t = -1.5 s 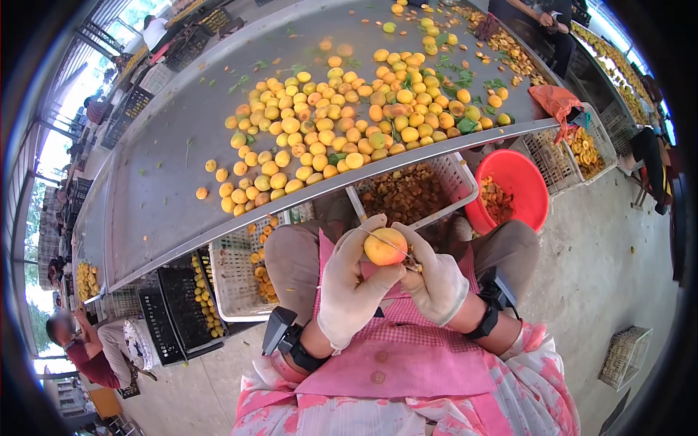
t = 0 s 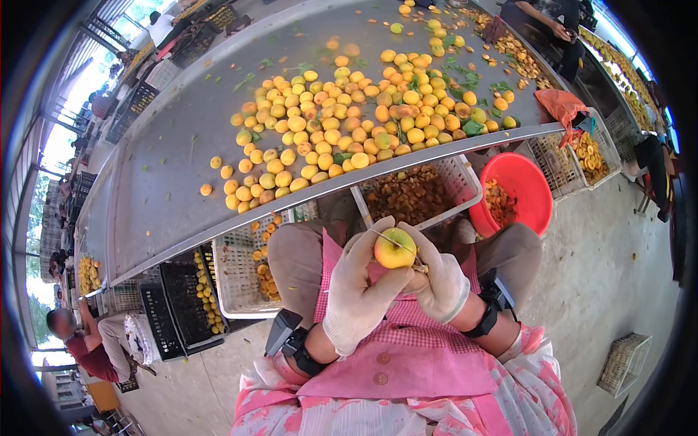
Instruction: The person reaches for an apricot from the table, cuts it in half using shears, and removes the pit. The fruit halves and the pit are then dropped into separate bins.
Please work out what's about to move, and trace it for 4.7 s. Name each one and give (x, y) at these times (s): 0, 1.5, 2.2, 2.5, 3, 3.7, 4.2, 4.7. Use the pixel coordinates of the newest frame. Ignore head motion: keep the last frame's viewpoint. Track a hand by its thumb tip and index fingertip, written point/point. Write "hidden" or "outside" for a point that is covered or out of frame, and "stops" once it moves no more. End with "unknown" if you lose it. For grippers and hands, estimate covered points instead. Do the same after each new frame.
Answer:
red-handled curved pitting knife: (416, 262) (407, 265) (410, 283) (410, 282) (425, 264) (415, 260) (499, 220) (510, 253)
red-blushed apricot: (395, 249) (386, 249) (396, 277) (395, 274) (413, 246) (227, 260) (377, 246) (422, 260)
left hand: (409, 268)/(391, 226) (401, 267)/(383, 227) (414, 287)/(397, 261) (408, 283)/(396, 258) (376, 257)/(377, 233) (236, 254)/(229, 246) (387, 259)/(388, 231) (449, 274)/(436, 257)
right hand: (399, 276)/(403, 221) (394, 272)/(398, 216) (397, 295)/(386, 259) (391, 294)/(384, 260) (405, 273)/(396, 230) (405, 255)/(388, 243) (482, 205)/(461, 198) (483, 231)/(471, 217)

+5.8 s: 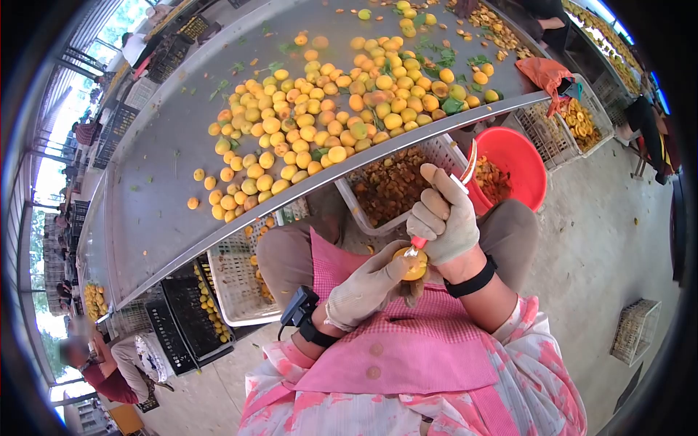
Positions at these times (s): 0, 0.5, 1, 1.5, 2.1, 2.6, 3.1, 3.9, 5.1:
red-handled curved pitting knife: (454, 192) (468, 213) (490, 227) (468, 229) (482, 234) (472, 218) (470, 217) (443, 229) (450, 235)
red-blushed apricot: (410, 264) (389, 225) (350, 188) (224, 249) (304, 200) hidden hidden hidden hidden
yellow apricot: (337, 154) (337, 154) (337, 154) (337, 154) (337, 154) (337, 154) (350, 160) (405, 225) (408, 233)
left hand: (407, 257)/(424, 254) (399, 227)/(403, 213) (366, 180)/(361, 181) (236, 242)/(235, 242) (317, 198)/(315, 186) (311, 172)/(298, 157) (359, 170)/(346, 148) (412, 244)/(406, 201) (418, 255)/(413, 211)
right hand: (442, 174)/(427, 171) (478, 176)/(469, 171) (500, 197)/(492, 190) (473, 195)/(465, 191) (485, 206)/(479, 202) (460, 208)/(448, 207) (455, 213)/(440, 207) (432, 237)/(420, 206) (464, 236)/(437, 196)

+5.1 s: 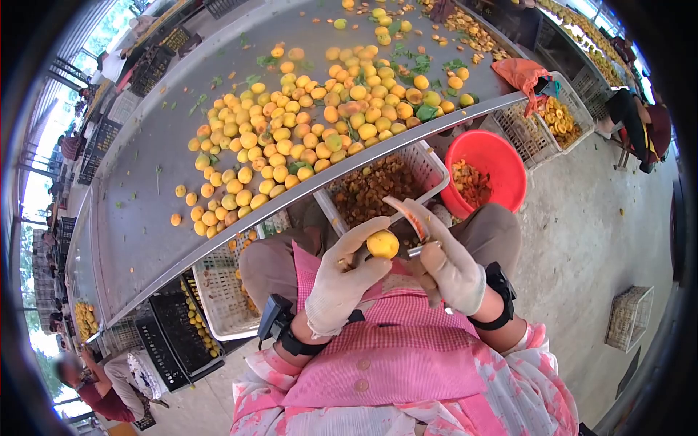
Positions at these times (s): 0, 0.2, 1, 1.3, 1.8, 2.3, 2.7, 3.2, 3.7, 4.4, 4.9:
red-handled curved pitting knife: (421, 244) (412, 253) (405, 259) (406, 260) (406, 259) (404, 259) (402, 259) (400, 260) (395, 261) stops
left hand: (391, 265)/(385, 222) (388, 259)/(380, 217) (391, 258)/(396, 234) (405, 264)/(397, 236) (396, 257)/(390, 226) (382, 256)/(382, 222) (380, 256)/(373, 219) (378, 261)/(373, 224) (385, 266)/(370, 228) (377, 258)/(371, 233) (363, 258)/(365, 230)
right hand: (433, 246)/(408, 207) (407, 266)/(406, 215) (395, 274)/(405, 219) (396, 275)/(406, 218) (391, 273)/(402, 214) (388, 271)/(395, 216) (385, 271)/(391, 217) (380, 273)/(387, 219) unknown

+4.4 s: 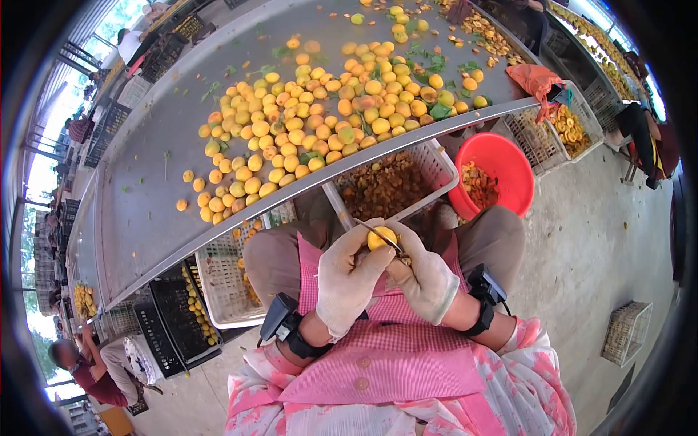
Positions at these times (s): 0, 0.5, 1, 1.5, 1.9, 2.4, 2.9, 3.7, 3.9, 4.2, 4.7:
red-handled curved pitting knife: (400, 255) (403, 251) (399, 256) (398, 254) (396, 257) (394, 262) (413, 244) (393, 256) (396, 257) (402, 249) (405, 253)
yellow apricot: (382, 240) (380, 235) (376, 239) (377, 236) (374, 239) (371, 243) (366, 249) (373, 274) (372, 267) (358, 241) (362, 247)
left hand: (387, 251)/(383, 225) (374, 250)/(377, 222) (382, 251)/(377, 222) (383, 249)/(380, 220) (383, 251)/(373, 219) (386, 252)/(374, 225) (382, 259)/(372, 235) (396, 286)/(379, 252) (389, 280)/(374, 248) (363, 252)/(364, 226) (367, 261)/(370, 238)
right hand: (387, 264)/(390, 222) (389, 262)/(390, 214) (383, 267)/(389, 217) (385, 262)/(392, 213) (383, 264)/(389, 213) (380, 270)/(378, 219) (391, 258)/(392, 224) (375, 261)/(368, 253) (384, 255)/(368, 243) (394, 258)/(395, 208) (391, 265)/(394, 217)

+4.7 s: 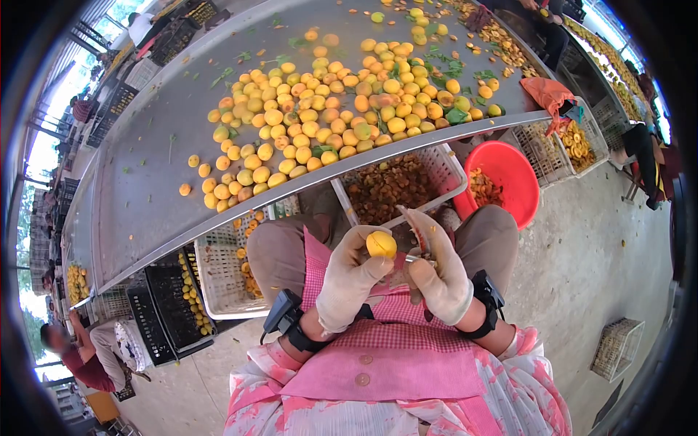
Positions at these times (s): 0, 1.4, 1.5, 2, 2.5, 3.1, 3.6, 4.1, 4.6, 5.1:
red-handled curved pitting knife: (423, 253) (539, 251) (537, 253) (530, 257) (528, 240) (523, 242) (534, 244) (509, 247) (470, 269) (473, 286)
yellow apricot: (381, 244) (417, 278) (419, 279) (424, 283) (430, 286) (425, 294) (426, 299) (412, 299) (398, 297) (402, 301)
left hand: (388, 259)/(387, 236) (406, 267)/(431, 265) (411, 270)/(433, 265) (414, 280)/(436, 269) (410, 268)/(440, 264) (424, 304)/(443, 281) (417, 309)/(444, 284) (430, 309)/(428, 280) (412, 307)/(408, 274) (421, 314)/(422, 284)
right hand: (410, 265)/(413, 216) (530, 231)/(506, 210) (524, 233)/(500, 211) (502, 226)/(488, 209) (514, 212)/(495, 194) (505, 214)/(482, 208) (517, 229)/(505, 216) (472, 231)/(459, 218) (423, 274)/(413, 273) (419, 287)/(416, 277)

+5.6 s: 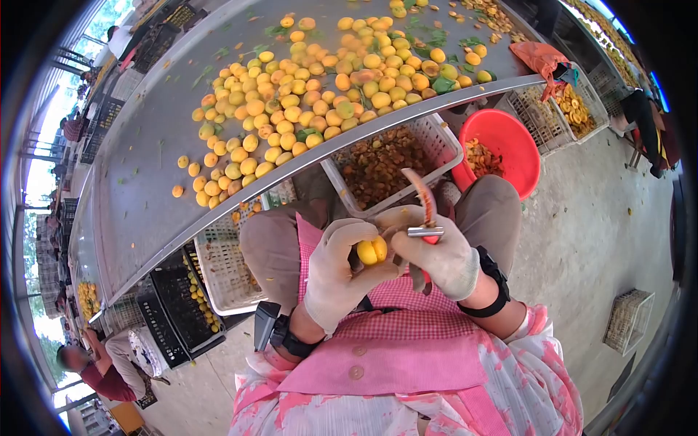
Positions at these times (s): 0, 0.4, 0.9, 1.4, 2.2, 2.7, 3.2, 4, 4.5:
red-handled curved pitting knife: (430, 230) (407, 242) (407, 248) (407, 224) (493, 211) (495, 241) (475, 268) (458, 204) (448, 196)
yellow apricot: (372, 251) (373, 261) (374, 262) (370, 242) (373, 243) (383, 253) (385, 252) (388, 269) (396, 281)
left hand: (390, 269)/(369, 229) (397, 280)/(376, 235) (357, 250)/(356, 233) (225, 235)/(209, 225) (381, 251)/(391, 233) (407, 262)/(404, 248) (409, 259)/(399, 248) (414, 272)/(403, 265) (420, 290)/(408, 277)
right hand: (396, 238)/(383, 219) (376, 259)/(369, 250) (380, 255)/(366, 248) (379, 231)/(362, 230) (460, 186)/(439, 169) (468, 208)/(446, 193) (422, 257)/(420, 231) (438, 186)/(410, 189) (443, 175)/(415, 176)

